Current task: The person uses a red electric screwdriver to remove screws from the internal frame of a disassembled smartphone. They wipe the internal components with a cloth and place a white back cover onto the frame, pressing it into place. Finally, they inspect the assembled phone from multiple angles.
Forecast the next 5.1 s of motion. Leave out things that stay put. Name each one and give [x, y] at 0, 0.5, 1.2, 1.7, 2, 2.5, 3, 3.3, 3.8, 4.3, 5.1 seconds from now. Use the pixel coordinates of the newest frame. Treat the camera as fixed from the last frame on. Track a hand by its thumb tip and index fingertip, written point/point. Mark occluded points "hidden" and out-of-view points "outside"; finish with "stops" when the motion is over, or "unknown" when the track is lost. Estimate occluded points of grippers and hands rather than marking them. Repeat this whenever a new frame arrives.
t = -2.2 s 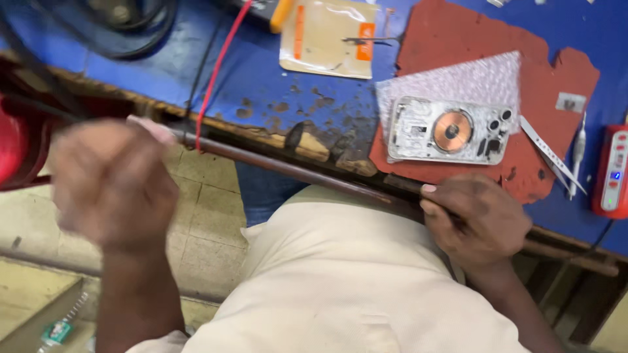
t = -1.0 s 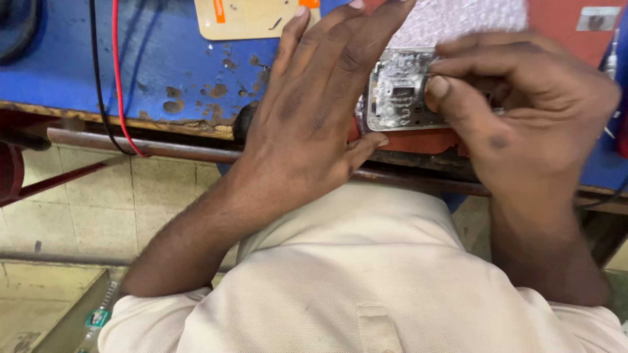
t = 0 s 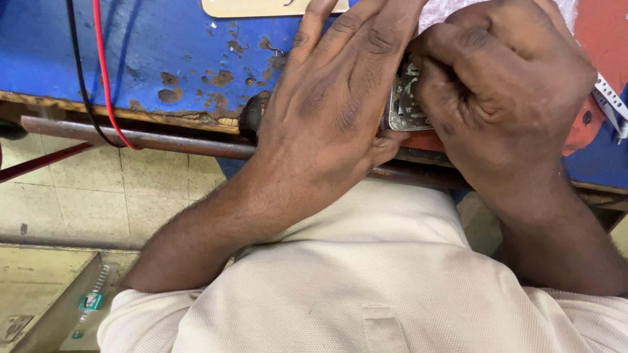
smartphone frame with copper coil: [414, 93] [410, 94] [414, 90] [411, 89] [467, 68] [463, 69] [447, 68] [461, 86] [466, 77] [470, 69] [465, 68]
left hand: [400, 126]/outside [394, 122]/outside [396, 129]/outside [399, 133]/[412, 2] [399, 136]/[406, 6] [390, 135]/[404, 10] [383, 133]/[408, 11] [392, 129]/[416, 15] [404, 62]/outside [432, 169]/[471, 53] [435, 163]/[459, 32]
right hand: [461, 74]/[435, 55] [447, 73]/[431, 67] [446, 87]/[431, 75] [440, 85]/[426, 78] [417, 115]/[415, 102] [408, 119]/[403, 104] [396, 141]/[397, 121] [496, 93]/[503, 84] [522, 122]/[524, 117] outside/[537, 15] outside/[505, 14]

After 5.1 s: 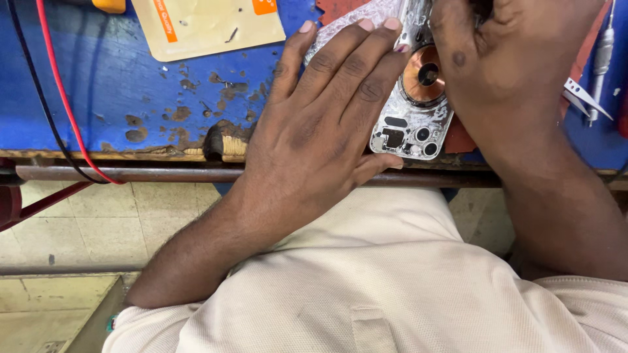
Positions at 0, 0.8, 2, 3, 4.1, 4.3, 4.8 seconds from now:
smartphone frame with copper coil: [425, 75] [413, 77] [420, 74] [413, 80] [424, 75] [417, 78] [383, 85]
left hand: [403, 170]/[402, 46] [405, 167]/[384, 21] [384, 146]/[374, 34] [400, 151]/[379, 33] [378, 136]/[385, 5] [368, 137]/[341, 14] [376, 134]/[337, 15]
right hand: [464, 1]/[451, 22] [439, 40]/[429, 46] [388, 129]/[382, 127] [382, 153]/[374, 141] [498, 74]/[519, 50] [445, 52]/[448, 48] [400, 49]/[394, 45]

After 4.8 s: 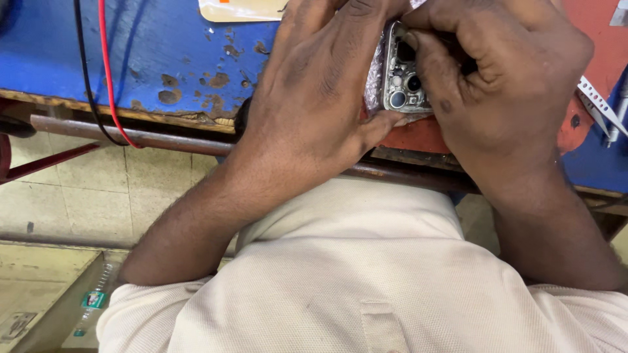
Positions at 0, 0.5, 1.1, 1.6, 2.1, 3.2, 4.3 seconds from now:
smartphone frame with copper coil: [422, 67] [411, 73] [414, 71] [405, 72] [448, 53] [410, 63] [446, 66]
left hand: [403, 121]/outside [402, 119]/outside [392, 115]/outside [393, 117]/outside [379, 110]/[388, 1] [386, 119]/outside [394, 110]/[399, 1]
right hand: [438, 36]/[435, 30] [421, 46]/[414, 44] [418, 64]/[406, 63] [426, 70]/[404, 63] [397, 87]/[395, 79] [434, 100]/[424, 85] [528, 39]/[538, 33]

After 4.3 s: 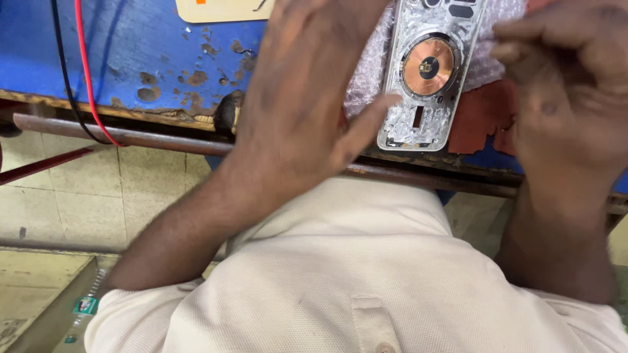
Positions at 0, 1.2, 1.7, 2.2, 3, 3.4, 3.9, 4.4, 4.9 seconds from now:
smartphone frame with copper coil: [429, 67] [426, 59] [422, 59] [424, 58] [424, 51] [425, 49] [419, 50] [413, 48] [428, 38]
left hand: [381, 110]/[381, 4] [406, 153]/[401, 58] [405, 151]/[399, 53] [406, 150]/[398, 53] [406, 145]/[398, 29] [405, 143]/[391, 26] [399, 129]/[389, 21] [400, 129]/outside [393, 126]/outside
right hand: [508, 40]/[518, 35] outside/[457, 2] outside/[450, 19] [465, 1]/[457, 20] outside/[445, 20] [460, 9]/[444, 26] [446, 26]/[433, 33] [437, 44]/[428, 44] [424, 99]/[418, 95]

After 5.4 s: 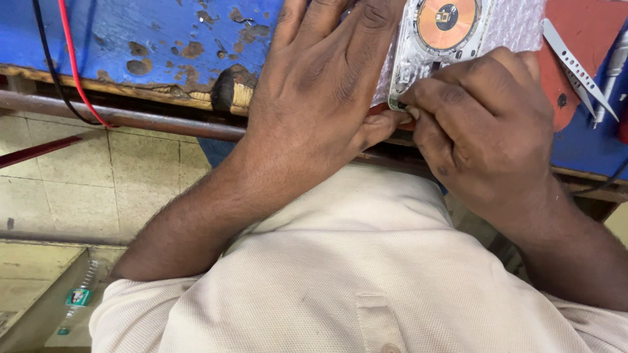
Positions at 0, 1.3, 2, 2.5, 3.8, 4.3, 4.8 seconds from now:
smartphone frame with copper coil: [444, 22] [441, 11] [494, 4] [579, 121] [484, 28] [484, 23] [506, 14]
bubble wrap sheet: [466, 27] [466, 27] [466, 27] outside [465, 22] stops
left hand: [399, 120]/outside [400, 115]/[397, 103] [403, 115]/[374, 37] unknown
right hand: [418, 104]/[418, 97] [462, 97]/[522, 49] [485, 99]/outside [571, 121]/outside [481, 92]/outside [473, 87]/outside [469, 100]/outside

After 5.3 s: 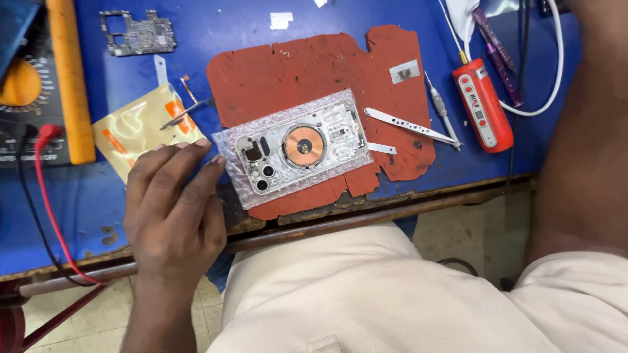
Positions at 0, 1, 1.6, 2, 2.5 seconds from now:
white phone back cover: hidden [423, 71] [423, 69] [426, 74] [482, 65]
left hand: [209, 186]/[219, 158] [430, 30]/[409, 11] [417, 34]/[414, 33] [407, 41]/[410, 48] [475, 51]/[447, 50]
right hand: [532, 20]/[547, 4] [468, 126]/[485, 61] [450, 106]/[470, 79] [448, 94]/[465, 76] [514, 48]/[516, 47]

